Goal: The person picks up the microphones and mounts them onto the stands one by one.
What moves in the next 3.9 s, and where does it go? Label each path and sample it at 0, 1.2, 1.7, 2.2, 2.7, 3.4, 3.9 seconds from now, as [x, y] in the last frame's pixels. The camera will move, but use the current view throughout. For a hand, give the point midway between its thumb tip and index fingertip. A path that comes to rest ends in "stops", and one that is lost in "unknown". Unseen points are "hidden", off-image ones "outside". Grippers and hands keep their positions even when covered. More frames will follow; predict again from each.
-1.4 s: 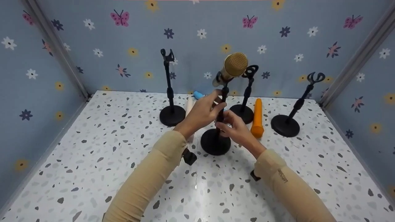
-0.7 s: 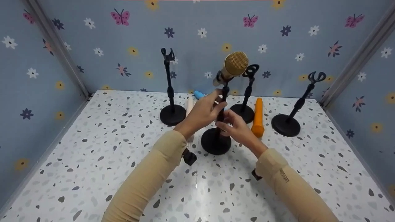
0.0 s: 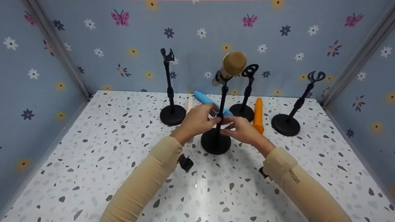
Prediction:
tall black microphone stand: [219, 121] [219, 120] [219, 120] [220, 119] [216, 115] [210, 107] [208, 104]
gold microphone: [228, 68] [228, 69] [227, 68] [228, 68] [223, 63] [215, 56] [213, 53]
left hand: [215, 113] [204, 140] [204, 142] [205, 144] [202, 137] [199, 125] [198, 122]
right hand: [215, 124] [220, 145] [220, 145] [219, 145] [217, 139] [212, 130] [209, 127]

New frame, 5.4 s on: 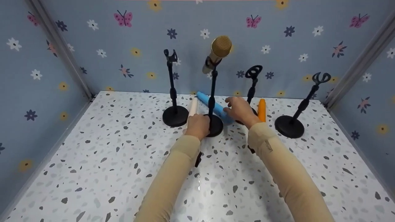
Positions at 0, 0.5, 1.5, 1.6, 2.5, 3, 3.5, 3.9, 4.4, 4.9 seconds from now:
blue microphone: [217, 108] [217, 109] [223, 116] [226, 119] [227, 122] [232, 116] [246, 127] [267, 131] [277, 133] [285, 133]
left hand: [202, 124] [202, 124] [202, 124] [202, 124] [202, 124] [203, 125] [202, 125] [203, 125] [203, 123] [219, 121]
right hand: [219, 103] [217, 105] [224, 115] [226, 115] [219, 121] [223, 116] [238, 126] [256, 129] [265, 131] [270, 130]

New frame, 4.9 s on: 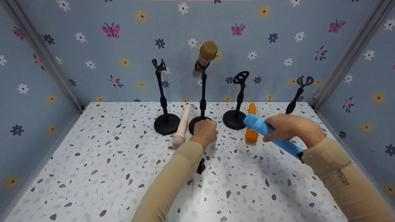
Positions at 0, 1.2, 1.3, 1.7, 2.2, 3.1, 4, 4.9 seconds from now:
blue microphone: [273, 136] [274, 143] [274, 143] [271, 145] [268, 145] [253, 135] [244, 130] [240, 127]
short black microphone stand with ring clip: [239, 104] [239, 103] [239, 104] [240, 107] [238, 115] [222, 131] [205, 132] [205, 132]
left hand: [211, 127] [234, 107] [234, 107] [237, 110] [236, 117] [220, 135] [204, 138] [208, 128]
right hand: [259, 133] [261, 138] [261, 140] [260, 141] [257, 141] [243, 135] [233, 128] [228, 126]

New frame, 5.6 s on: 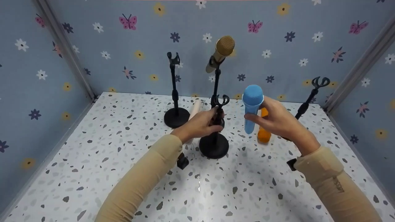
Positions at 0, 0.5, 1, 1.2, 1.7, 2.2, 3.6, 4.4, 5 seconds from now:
blue microphone: [251, 109] [262, 85] [271, 73] [266, 74] [245, 88] [239, 93] [235, 102] [233, 98] [235, 96]
right hand: [241, 106] [251, 80] [263, 65] [253, 68] [231, 81] [225, 89] [222, 102] [221, 96] [221, 95]

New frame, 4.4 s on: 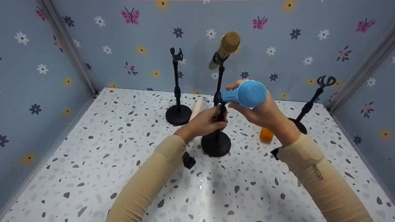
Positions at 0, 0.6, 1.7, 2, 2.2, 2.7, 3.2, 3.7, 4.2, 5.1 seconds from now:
blue microphone: [238, 96] [239, 94] [233, 95] [233, 94] [233, 93] [232, 93] [230, 96] stops
right hand: [225, 94] [225, 92] [222, 95] [223, 96] [223, 95] [222, 95] [222, 97] [224, 98] [233, 103] [216, 140]

